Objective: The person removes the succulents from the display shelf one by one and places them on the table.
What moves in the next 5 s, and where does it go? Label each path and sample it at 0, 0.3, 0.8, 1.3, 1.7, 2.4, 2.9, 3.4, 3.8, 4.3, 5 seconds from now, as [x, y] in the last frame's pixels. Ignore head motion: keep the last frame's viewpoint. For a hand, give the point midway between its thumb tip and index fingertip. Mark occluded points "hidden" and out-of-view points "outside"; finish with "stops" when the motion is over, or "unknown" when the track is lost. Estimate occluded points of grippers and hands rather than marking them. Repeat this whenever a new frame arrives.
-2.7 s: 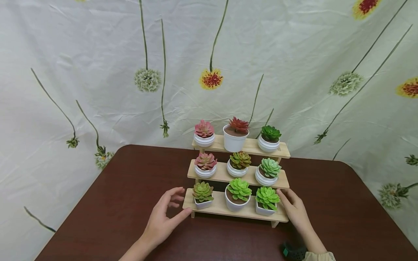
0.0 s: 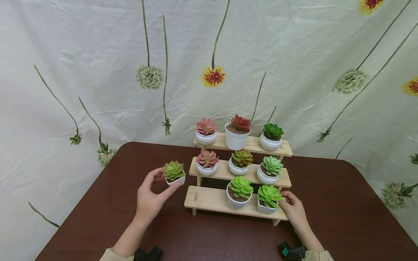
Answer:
olive-green succulent in square white pot: [174, 174] [170, 173] [166, 177] [164, 181] stops
left hand: [164, 176] [160, 176] [156, 179] [155, 182] [155, 184] [155, 183] [154, 183] [154, 178] [160, 175] [182, 183] [210, 200]

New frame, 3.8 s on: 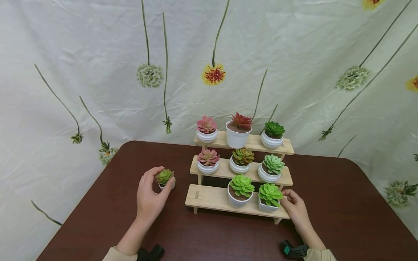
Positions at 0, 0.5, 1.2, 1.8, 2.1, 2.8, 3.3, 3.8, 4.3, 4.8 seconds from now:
bright green succulent in round white pot: [241, 190] [241, 190] [241, 190] [241, 190] [241, 190] [241, 190] [238, 190] [239, 195] [249, 214] [246, 228]
left hand: [161, 174] [183, 182] [211, 199] [224, 200] [226, 196] [230, 193] [230, 192] [230, 197] [240, 215] [237, 228]

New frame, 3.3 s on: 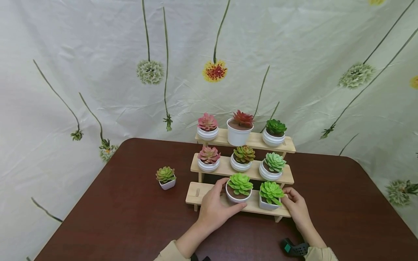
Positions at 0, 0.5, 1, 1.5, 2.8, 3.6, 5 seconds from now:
bright green succulent in round white pot: [239, 188] [240, 192] [249, 212] [247, 226] [243, 228] stops
left hand: [230, 190] [231, 195] [240, 213] [238, 226] [236, 229] [246, 217] [259, 198]

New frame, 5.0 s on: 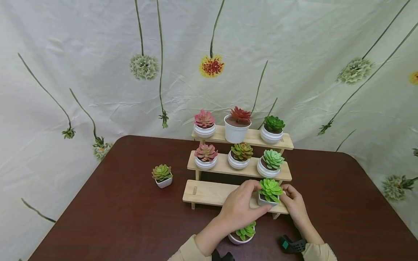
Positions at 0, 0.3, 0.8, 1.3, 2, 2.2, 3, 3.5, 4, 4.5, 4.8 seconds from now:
bright green succulent in square white pot: [270, 192] [269, 192] [270, 192] [266, 192] [256, 188] [250, 186] [220, 179] [213, 179] [205, 177] [196, 174] [180, 167]
left hand: [257, 196] [257, 191] [260, 192] [257, 194] [248, 190] [241, 189] [212, 181] [204, 181] [196, 180] [186, 177] [171, 170]

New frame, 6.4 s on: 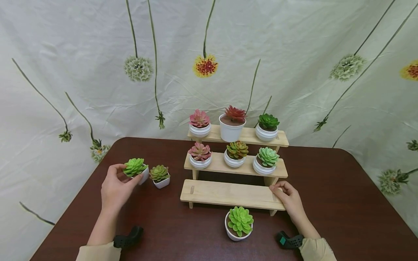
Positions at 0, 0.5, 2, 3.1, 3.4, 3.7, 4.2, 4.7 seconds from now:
left hand: [126, 169] [129, 174] [145, 158] [194, 156] stops

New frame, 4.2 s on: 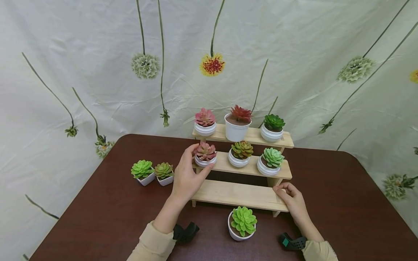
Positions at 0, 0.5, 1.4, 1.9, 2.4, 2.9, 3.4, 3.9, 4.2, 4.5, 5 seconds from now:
dusty pink succulent in ribbed white pot: [206, 154] [202, 157] [187, 167] [179, 177] [168, 178] [169, 185] [171, 190] [174, 194] [174, 194] [175, 197] [175, 197]
left hand: [197, 154] [196, 155] [182, 165] [174, 173] [164, 176] [165, 184] [167, 189] [167, 191] [166, 190] [171, 181] [189, 170]

